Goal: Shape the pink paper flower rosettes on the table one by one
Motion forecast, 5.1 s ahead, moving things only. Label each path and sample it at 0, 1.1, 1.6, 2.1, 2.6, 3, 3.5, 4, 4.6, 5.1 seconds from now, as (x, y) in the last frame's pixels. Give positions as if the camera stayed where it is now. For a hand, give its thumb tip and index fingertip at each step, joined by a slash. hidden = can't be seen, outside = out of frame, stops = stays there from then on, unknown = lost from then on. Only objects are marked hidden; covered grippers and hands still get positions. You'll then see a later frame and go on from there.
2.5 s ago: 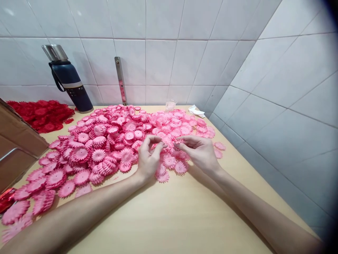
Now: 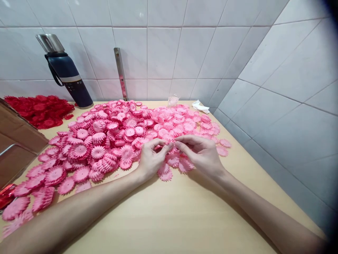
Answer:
right hand: (176, 145)/(174, 141) (177, 149)/(171, 140) (180, 143)/(176, 145) (177, 148)/(172, 146) (180, 148)/(172, 149) (185, 141)/(181, 143) (177, 144)/(177, 149) (187, 135)/(187, 142) (177, 145)/(176, 150) (182, 139)/(184, 145)

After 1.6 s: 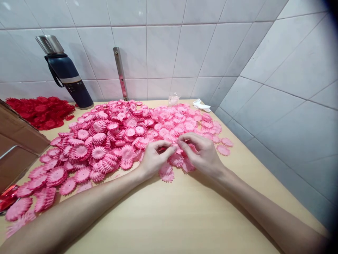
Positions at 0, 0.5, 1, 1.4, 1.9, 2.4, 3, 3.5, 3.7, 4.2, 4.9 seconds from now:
stack of pink paper rosettes: (174, 145) (171, 145) (173, 145) (175, 147) (175, 146) (166, 146) (173, 145) (170, 145) (168, 144) (171, 144) (169, 146)
left hand: (179, 147)/(176, 154) (172, 141)/(173, 152) (177, 144)/(175, 149) (178, 149)/(177, 149) (178, 149)/(178, 151) (170, 142)/(170, 147) (174, 144)/(174, 148) (170, 142)/(170, 147) (167, 141)/(167, 146) (172, 142)/(173, 146) (172, 145)/(171, 151)
right hand: (181, 143)/(177, 145) (177, 148)/(172, 146) (181, 148)/(173, 149) (186, 141)/(182, 143) (178, 144)/(178, 149) (187, 134)/(188, 142) (177, 145)/(177, 150) (183, 139)/(185, 145) (187, 135)/(188, 141) (176, 143)/(178, 145) (184, 141)/(188, 148)

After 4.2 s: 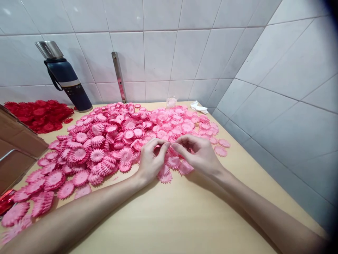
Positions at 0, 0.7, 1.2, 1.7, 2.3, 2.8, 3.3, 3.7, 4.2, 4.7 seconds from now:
stack of pink paper rosettes: (169, 146) (166, 148) (157, 146) (168, 147) (166, 147) (167, 146) (166, 145) (168, 145) (168, 143) (172, 144)
left hand: (169, 144)/(170, 147) (170, 147)/(168, 152) (161, 143)/(162, 149) (175, 148)/(171, 148) (169, 144)/(168, 156) (169, 143)/(174, 150) (164, 143)/(169, 136) (164, 143)/(172, 140) (168, 143)/(169, 137) (173, 146)/(170, 144)
right hand: (174, 145)/(175, 147) (181, 143)/(185, 149) (199, 128)/(201, 133) (174, 147)/(171, 148) (170, 152)/(166, 147) (172, 151)/(168, 150) (172, 150)/(170, 149) (172, 149)/(171, 148) (174, 145)/(173, 148) (177, 146)/(175, 150)

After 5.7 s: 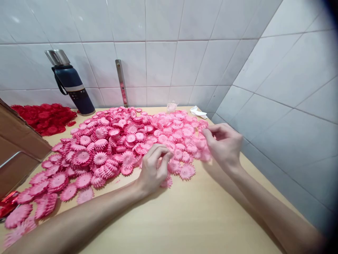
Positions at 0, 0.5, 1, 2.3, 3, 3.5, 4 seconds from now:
left hand: (170, 152)/(172, 156) (173, 148)/(172, 147) (172, 149)/(171, 150) (171, 148)/(170, 147) (173, 151)/(172, 153) (171, 151)/(172, 154) (175, 153)/(170, 144)
right hand: (199, 134)/(199, 137) (177, 149)/(173, 152) (177, 147)/(175, 153) (175, 152)/(171, 153) (177, 149)/(173, 153) (176, 152)/(172, 155) (176, 153)/(173, 155)

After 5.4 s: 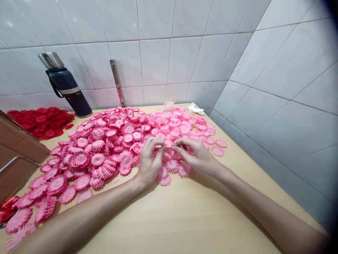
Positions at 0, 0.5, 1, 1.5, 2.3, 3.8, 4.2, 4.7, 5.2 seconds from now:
stack of pink paper rosettes: (167, 146) (157, 146) (168, 147) (161, 153) (168, 146) (164, 147) (166, 149) (166, 148) (160, 147)
left hand: (166, 147)/(167, 148) (156, 145)/(159, 147) (170, 148)/(168, 152) (164, 149)/(162, 158) (169, 147)/(168, 153) (169, 148)/(167, 143) (167, 149)/(168, 147) (167, 149)/(167, 152) (161, 148)/(162, 153)
right hand: (174, 148)/(173, 151) (186, 134)/(185, 137) (175, 145)/(174, 145) (193, 126)/(193, 128) (175, 144)/(170, 142) (171, 152)/(165, 149) (171, 152)/(166, 147) (171, 150)/(169, 152) (175, 139)/(176, 144)

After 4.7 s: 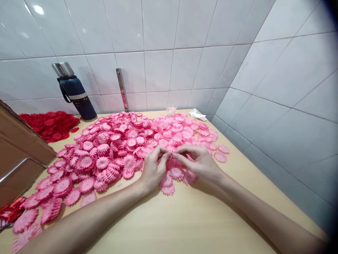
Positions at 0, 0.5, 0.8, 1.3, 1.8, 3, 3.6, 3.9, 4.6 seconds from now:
stack of pink paper rosettes: (170, 153) (163, 152) (160, 151) hidden hidden hidden (172, 189) stops
pile of light pink paper rosettes: (180, 133) (180, 133) (180, 133) (181, 139) (187, 135) stops
left hand: (170, 153)/(171, 157) (164, 153)/(165, 157) (160, 152)/(161, 155) (166, 167)/(173, 163) (180, 187)/(190, 191) (180, 193)/(188, 196) (168, 154)/(163, 142) (175, 159)/(170, 141) (172, 153)/(174, 148)
right hand: (175, 155)/(172, 157) (178, 144)/(179, 149) (185, 137)/(184, 141) (165, 160)/(158, 142) (160, 138)/(161, 129) (169, 188)/(163, 190) (173, 160)/(173, 153) (174, 156)/(175, 156) (175, 149)/(174, 152)

